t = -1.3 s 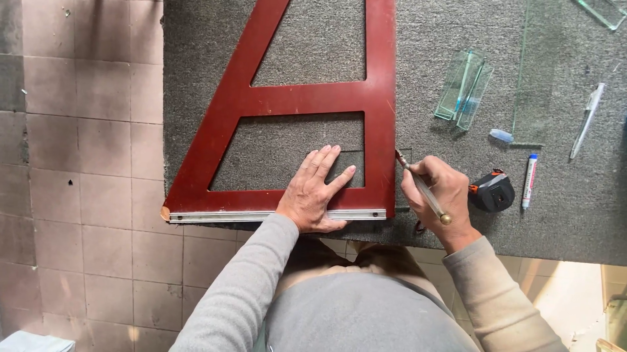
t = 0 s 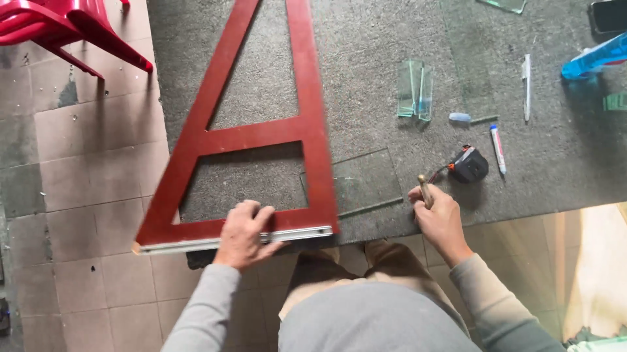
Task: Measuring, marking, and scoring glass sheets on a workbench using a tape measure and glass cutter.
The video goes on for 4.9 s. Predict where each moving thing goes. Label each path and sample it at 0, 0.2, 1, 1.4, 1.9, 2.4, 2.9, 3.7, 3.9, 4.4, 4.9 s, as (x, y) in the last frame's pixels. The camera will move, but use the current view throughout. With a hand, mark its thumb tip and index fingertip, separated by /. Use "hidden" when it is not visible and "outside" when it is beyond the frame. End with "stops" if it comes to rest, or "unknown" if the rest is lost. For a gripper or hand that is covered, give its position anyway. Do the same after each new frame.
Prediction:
red triangular set square: (253, 136) (225, 135) stops
glass cutter with brass knob: (426, 194) (419, 188) (420, 201) (423, 206) (413, 202) (404, 202) (409, 218) (455, 161) (467, 119) (525, 120) (532, 123)
rectangular glass sheet: (353, 183) (353, 186) (350, 187) (348, 177) (347, 172) (345, 172) (350, 180) (359, 180) (364, 184) stops
narrow glass strip: hidden hidden hidden hidden hidden hidden hidden (434, 133) (447, 87) (468, 74) (468, 74)
black and orange tape measure: (469, 165) (469, 165) (469, 165) (469, 165) (469, 165) (469, 165) (469, 165) (469, 165) (469, 165) (478, 169) (390, 194)
left hand: (281, 243)/(272, 212) (243, 241)/(233, 211) (334, 212)/(336, 219) (329, 186)/(331, 202) (377, 172)/(387, 198) (365, 174)/(378, 200) (373, 184)/(381, 210) (387, 178)/(402, 202) (405, 206)/(417, 230) (496, 184)/(469, 151) (390, 185)/(387, 173)
right hand: (422, 205)/(410, 195) (409, 200)/(405, 190) (401, 199)/(401, 194) (397, 184)/(395, 196) (386, 181)/(392, 196) (381, 183)/(382, 201) (387, 198)/(385, 212) (426, 149)/(444, 169) (434, 111)/(450, 127) (512, 99)/(508, 114) (490, 146)/(507, 145)

